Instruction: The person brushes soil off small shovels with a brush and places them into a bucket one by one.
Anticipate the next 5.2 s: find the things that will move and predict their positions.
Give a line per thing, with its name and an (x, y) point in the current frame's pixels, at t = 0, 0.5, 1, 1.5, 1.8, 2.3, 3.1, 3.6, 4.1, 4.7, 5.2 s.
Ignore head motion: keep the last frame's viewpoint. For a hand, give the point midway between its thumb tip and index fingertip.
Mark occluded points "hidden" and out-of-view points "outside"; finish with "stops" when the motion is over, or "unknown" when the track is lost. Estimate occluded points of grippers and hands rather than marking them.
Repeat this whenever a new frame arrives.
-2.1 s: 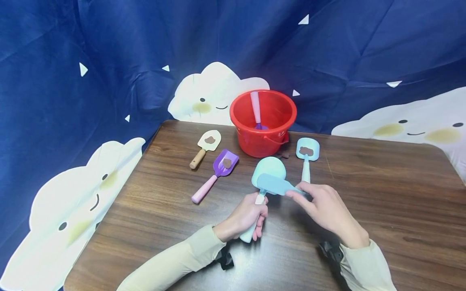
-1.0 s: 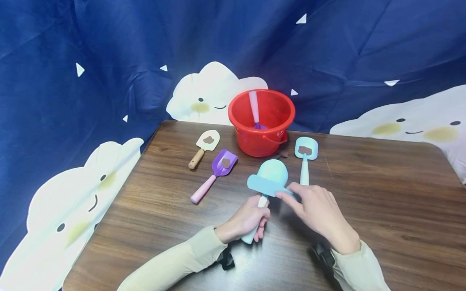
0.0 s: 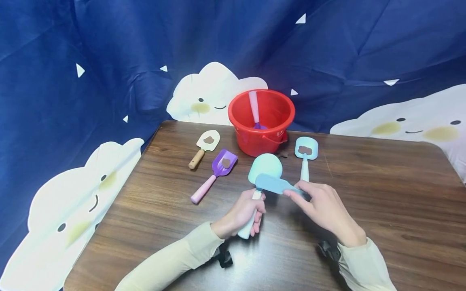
light blue brush: (280, 186) (297, 164) (278, 188) (296, 167) (290, 170) (270, 188) (292, 165) (280, 190) (293, 175) (297, 175) (306, 171)
light blue shovel with white handle: (258, 192) (261, 195) (259, 194) (260, 195) (262, 197) (264, 199) (264, 200) (258, 195) (260, 201) (264, 208) (259, 205)
left hand: (269, 208) (269, 213) (269, 208) (269, 211) (271, 211) (272, 214) (271, 216) (267, 210) (265, 220) (265, 225) (262, 217)
right hand: (296, 195) (308, 176) (295, 196) (306, 179) (304, 181) (287, 197) (306, 180) (295, 198) (305, 186) (312, 184) (319, 180)

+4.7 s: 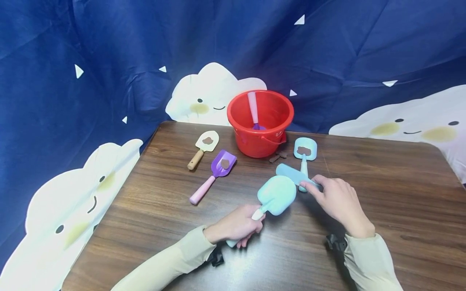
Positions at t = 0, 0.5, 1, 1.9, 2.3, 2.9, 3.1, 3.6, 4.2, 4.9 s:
light blue brush: (296, 176) (305, 172) (313, 166) (315, 165) (317, 165) (329, 163) (335, 162) (341, 162) (345, 163) (346, 165)
light blue shovel with white handle: (263, 209) (258, 206) (256, 190) (251, 126) (253, 129) (255, 121) stops
left hand: (264, 226) (261, 217) (259, 199) (248, 136) (253, 134) (251, 138) (260, 151) (296, 184) (315, 186) (302, 173)
right hand: (311, 185) (318, 181) (326, 177) (330, 176) (330, 176) (343, 174) (349, 175) (354, 176) (359, 178) (360, 179)

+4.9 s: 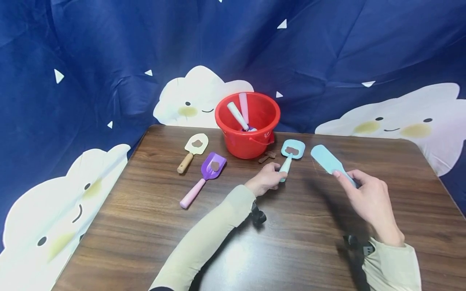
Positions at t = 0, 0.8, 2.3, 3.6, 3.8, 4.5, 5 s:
light blue brush: (331, 163) (316, 167) (270, 178) (271, 171) (270, 173) (273, 172) (274, 167)
light blue square-bladed shovel: (289, 160) (271, 175) (253, 185) (246, 184) (246, 186) (248, 184) (247, 180)
left hand: (291, 172) (284, 204) (268, 212) (266, 212) (268, 210) (265, 208) (266, 206)
right hand: (344, 176) (329, 179) (283, 186) (285, 181) (284, 183) (288, 181) (287, 179)

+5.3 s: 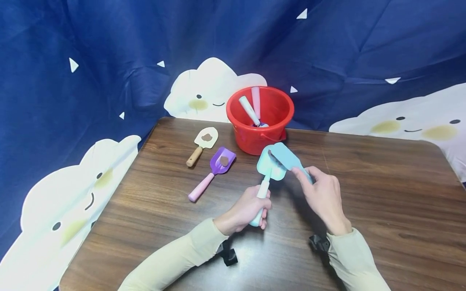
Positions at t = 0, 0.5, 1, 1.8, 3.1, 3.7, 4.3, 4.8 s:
light blue brush: (291, 161) (286, 165) (301, 153) (303, 150) (286, 177) (286, 177) (292, 179) (298, 169)
right hand: (303, 172) (301, 174) (309, 167) (314, 161) (301, 187) (302, 184) (305, 186) (311, 180)

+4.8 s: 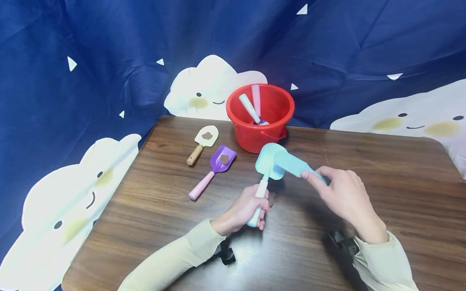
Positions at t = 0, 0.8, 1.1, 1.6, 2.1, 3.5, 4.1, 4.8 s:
light blue brush: (299, 167) (298, 171) (295, 179) (297, 174) (306, 163) (298, 165) (294, 170) (292, 174)
light blue square-bladed shovel: (265, 179) (267, 181) (267, 183) (268, 182) (270, 187) (267, 186) (270, 187) (265, 180)
right hand: (311, 178) (313, 180) (309, 187) (312, 180) (321, 173) (311, 176) (308, 178) (308, 182)

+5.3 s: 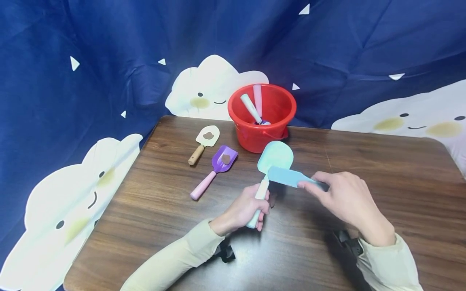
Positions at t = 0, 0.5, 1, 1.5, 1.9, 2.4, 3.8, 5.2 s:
light blue brush: (293, 179) (310, 156) (287, 172) (295, 159) (281, 176) (284, 167) (285, 162) (309, 153)
light blue square-bladed shovel: (266, 179) (268, 181) (268, 182) (270, 186) stops
left hand: (273, 207) (274, 208) (275, 208) (281, 210) (283, 210) (281, 210) (277, 214) (278, 207)
right hand: (311, 184) (324, 169) (303, 182) (307, 169) (295, 185) (297, 175) (300, 171) (322, 164)

